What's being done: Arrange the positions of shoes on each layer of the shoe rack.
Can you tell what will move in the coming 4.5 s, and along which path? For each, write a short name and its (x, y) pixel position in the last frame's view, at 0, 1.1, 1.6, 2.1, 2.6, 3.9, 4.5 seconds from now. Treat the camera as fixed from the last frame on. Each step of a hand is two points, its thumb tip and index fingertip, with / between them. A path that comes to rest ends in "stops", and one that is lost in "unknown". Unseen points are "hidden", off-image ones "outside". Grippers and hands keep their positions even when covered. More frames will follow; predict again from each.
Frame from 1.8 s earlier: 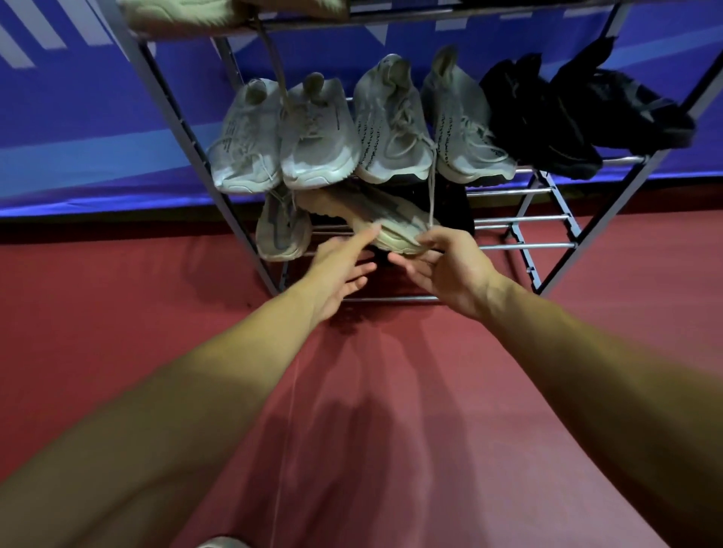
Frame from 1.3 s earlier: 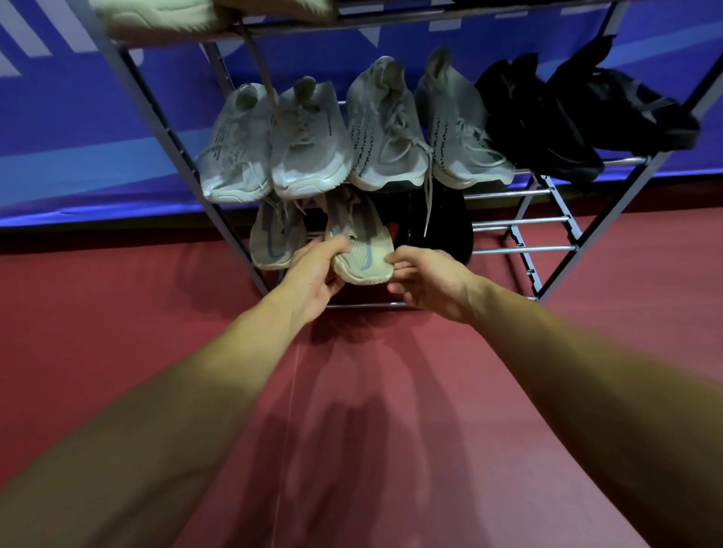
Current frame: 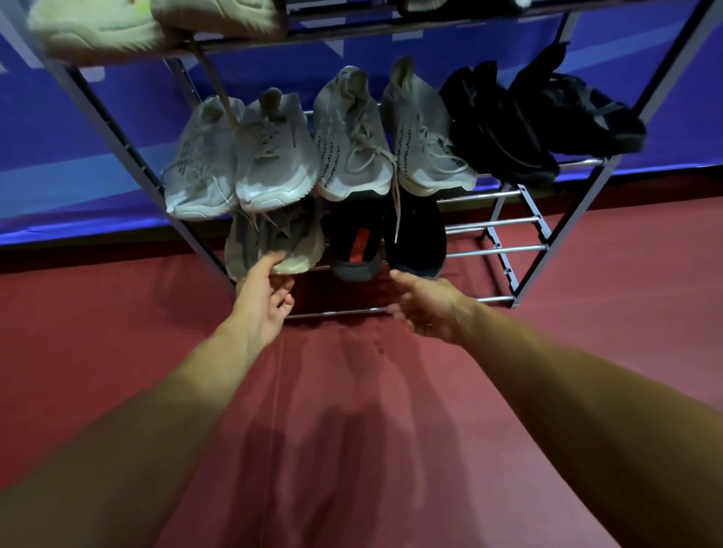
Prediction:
beige sneaker with grey stripe: (289, 235) (294, 239) (293, 239) (320, 239) (320, 241) (330, 234) (330, 234)
black sneaker with red heel tab: (356, 237) (386, 237) (388, 240) (373, 239) (384, 235) (400, 237) (391, 264)
plain black sneaker: (416, 235) (454, 233) (448, 235) stops
left hand: (289, 255)/(284, 260) (381, 266)/(381, 271) (303, 250)/(308, 270) (318, 266)/(313, 273) (323, 271)/(323, 277) (317, 264)/(315, 260) (337, 307)/(353, 290)
right hand: (390, 272)/(396, 293) (464, 269)/(462, 265) (406, 262)/(413, 290) (376, 259)/(381, 266) (385, 255)/(389, 262) (482, 218)/(490, 238) (454, 209)/(456, 206)

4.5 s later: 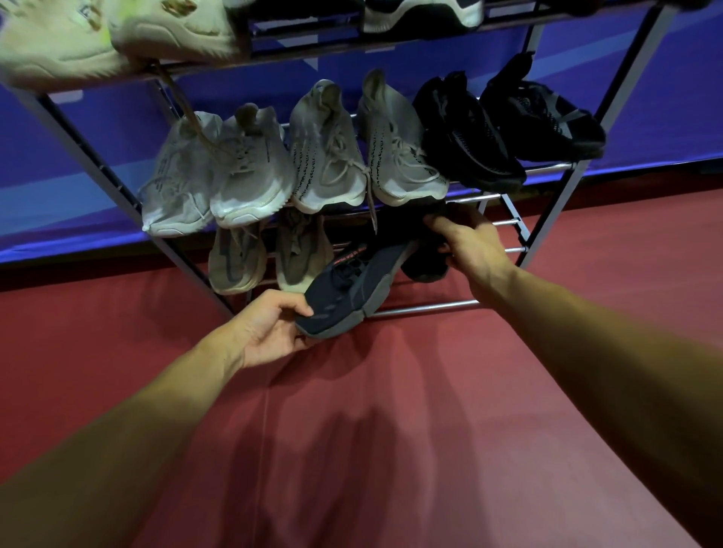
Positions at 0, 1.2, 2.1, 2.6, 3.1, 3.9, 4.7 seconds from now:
black sneaker with red heel tab: (364, 275) (358, 244) (363, 250) (374, 251) stops
plain black sneaker: (425, 258) (425, 258) (430, 236) hidden hidden (432, 243) (432, 243)
black sneaker with grey stripes: (543, 119) (543, 119) (543, 119) (548, 119) (574, 92) stops
left hand: (316, 317)/(335, 299) (362, 271)/(357, 265) (376, 282)/(368, 280) (490, 176)/(491, 201) (513, 177)/(521, 182) outside outside
right hand: (430, 216)/(432, 213) (390, 250)/(394, 264) (442, 266)/(447, 279) (579, 163)/(549, 166) (570, 142)/(565, 158) outside/(631, 10) outside

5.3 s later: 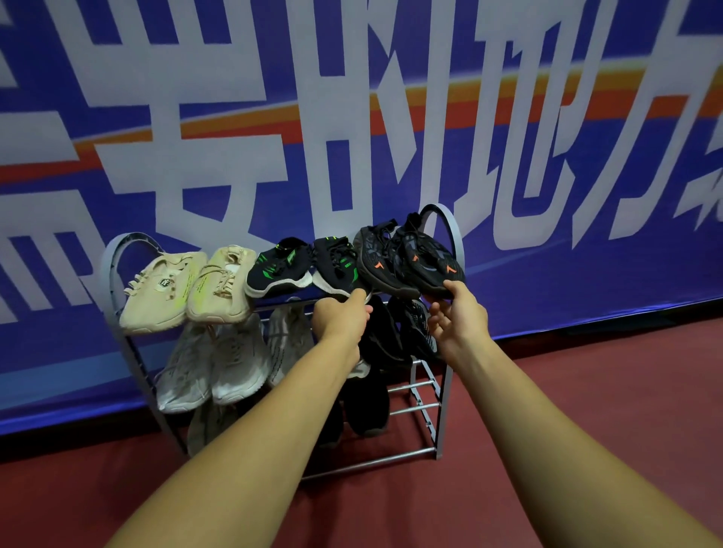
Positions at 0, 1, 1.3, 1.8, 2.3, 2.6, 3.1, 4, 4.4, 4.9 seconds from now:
black and green sneaker: (339, 267) (332, 269) (330, 268) (329, 269) (328, 269) stops
left hand: (358, 298)/(368, 309) (345, 306)/(353, 309) (348, 302)/(357, 308) (347, 300)/(351, 308) (306, 296)/(310, 310) (299, 302)/(299, 313) (266, 303)/(274, 318) (218, 304)/(228, 313) (239, 383)/(236, 406) (236, 392)/(235, 398)
right hand: (440, 286)/(436, 291) (438, 280)/(431, 287) (439, 271)/(429, 284) (439, 275)/(428, 288) (369, 289)/(366, 308) (330, 293)/(329, 306) (317, 296)/(325, 324) (292, 297)/(292, 312) (293, 375)/(302, 400) (302, 380)/(300, 384)

